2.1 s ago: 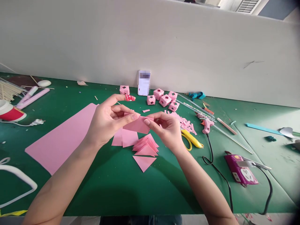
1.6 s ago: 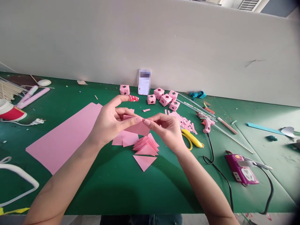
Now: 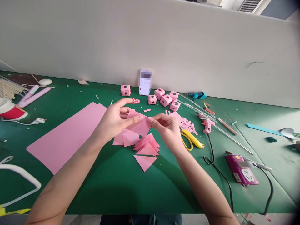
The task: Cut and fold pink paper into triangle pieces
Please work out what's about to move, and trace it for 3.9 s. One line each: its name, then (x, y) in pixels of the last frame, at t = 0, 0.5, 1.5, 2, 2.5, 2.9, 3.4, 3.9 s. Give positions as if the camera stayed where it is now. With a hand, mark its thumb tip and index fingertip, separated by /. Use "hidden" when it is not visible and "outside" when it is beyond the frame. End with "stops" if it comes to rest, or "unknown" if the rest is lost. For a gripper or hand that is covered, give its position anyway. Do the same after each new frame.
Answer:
small folded pink paper: (139, 124) (138, 133) (141, 127) (140, 128) (139, 126) (141, 128) (141, 124) (135, 135)
left hand: (145, 119)/(139, 102) (145, 121)/(141, 107) (138, 119)/(131, 94) (138, 120)/(133, 98) (140, 117)/(135, 98) (141, 119)/(138, 99) (146, 118)/(140, 106) (136, 124)/(134, 124)
right hand: (146, 119)/(148, 124) (141, 123)/(144, 130) (146, 119)/(146, 121) unknown

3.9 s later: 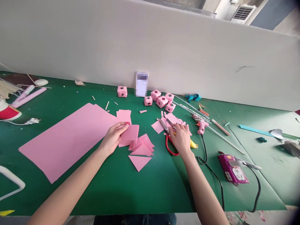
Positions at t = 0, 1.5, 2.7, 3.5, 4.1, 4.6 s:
small folded pink paper: (130, 134) (132, 135) (131, 141) (132, 133) stops
yellow utility knife: (190, 142) (159, 134) (159, 139) stops
left hand: (131, 124)/(130, 124) (131, 128)/(130, 128) (135, 135)/(131, 123) (139, 135)/(139, 135) (137, 135)/(137, 137) (136, 135)/(136, 138)
right hand: (171, 127)/(171, 126) (156, 137)/(154, 133) (149, 144)/(142, 134) (149, 139)/(146, 128) (149, 139)/(147, 131) (151, 139)/(148, 131)

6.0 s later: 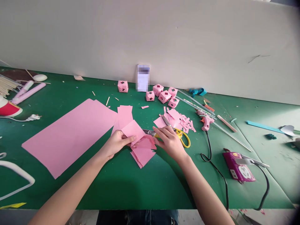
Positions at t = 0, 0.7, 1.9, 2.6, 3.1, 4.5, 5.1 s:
small folded pink paper: (134, 132) (135, 134) (138, 138) (126, 129) (138, 137) (174, 116) (174, 116)
long pink paper strip: (126, 119) (126, 119) (126, 119) (126, 119) (126, 119) (126, 125) (148, 143)
left hand: (139, 136)/(139, 139) (141, 139)/(140, 143) (143, 144)/(143, 137) (133, 132)/(134, 124) (144, 142)/(141, 127) (130, 128)/(120, 113) (144, 170)/(147, 137)
right hand: (154, 136)/(150, 128) (156, 134)/(153, 126) (158, 131)/(158, 125) (158, 140)/(155, 142) (148, 139)/(148, 140) (160, 129)/(159, 125) (156, 133)/(153, 131)

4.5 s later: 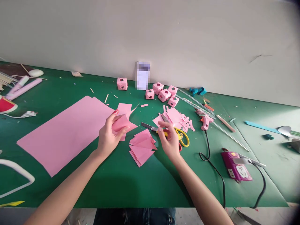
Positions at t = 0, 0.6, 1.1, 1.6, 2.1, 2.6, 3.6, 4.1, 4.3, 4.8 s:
long pink paper strip: (125, 123) (148, 143) (142, 152) (143, 150) (135, 150) (133, 157) (131, 163) stops
left hand: (129, 127)/(119, 111) (142, 169)/(146, 136) (142, 135)/(147, 128) (140, 133)/(146, 127) (140, 134)/(143, 130) (143, 141)/(146, 134) (146, 145)/(140, 154) (145, 146)/(136, 155) (145, 146)/(138, 156) (146, 147)/(143, 155)
right hand: (159, 127)/(158, 123) (155, 132)/(152, 130) (147, 138)/(143, 131) (148, 140)/(152, 123) (137, 153)/(136, 131) (146, 137)/(145, 131) (148, 134)/(148, 138) (148, 135)/(150, 139) (150, 134)/(150, 137) (151, 135)/(152, 138)

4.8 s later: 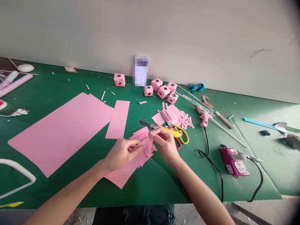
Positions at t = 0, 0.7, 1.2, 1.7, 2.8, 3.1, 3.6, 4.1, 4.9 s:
left hand: (145, 146)/(142, 153) (146, 147)/(143, 154) (145, 145)/(134, 154) (144, 146)/(139, 154) (144, 149)/(129, 153) (144, 145)/(134, 153) (144, 144)/(135, 152) (144, 143)/(135, 152) (144, 143)/(141, 146)
right hand: (150, 133)/(152, 136) (152, 131)/(155, 138) (147, 135)/(149, 139) (148, 136)/(151, 138) (152, 132)/(155, 142) (145, 137)/(149, 141) (145, 136)/(148, 139) (144, 138)/(150, 143) (143, 139)/(151, 145)

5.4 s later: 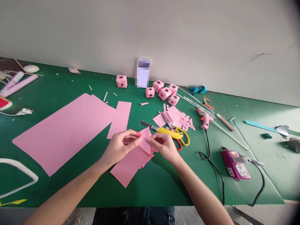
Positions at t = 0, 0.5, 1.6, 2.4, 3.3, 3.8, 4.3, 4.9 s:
long pink paper strip: (134, 160) (136, 164) (139, 160) (138, 156) (138, 161) (147, 158) stops
left hand: (144, 140)/(141, 139) (140, 136)/(135, 132) (141, 138)/(135, 123) (141, 137)/(134, 122) (143, 141)/(137, 124) (132, 130)/(126, 119) (131, 129)/(125, 118) (129, 126)/(123, 115)
right hand: (145, 140)/(148, 144) (139, 146)/(142, 150) (141, 143)/(143, 148) (143, 141)/(148, 147) (142, 145)/(147, 149) (149, 143)/(156, 148) (150, 141)/(156, 147) (150, 140)/(155, 147)

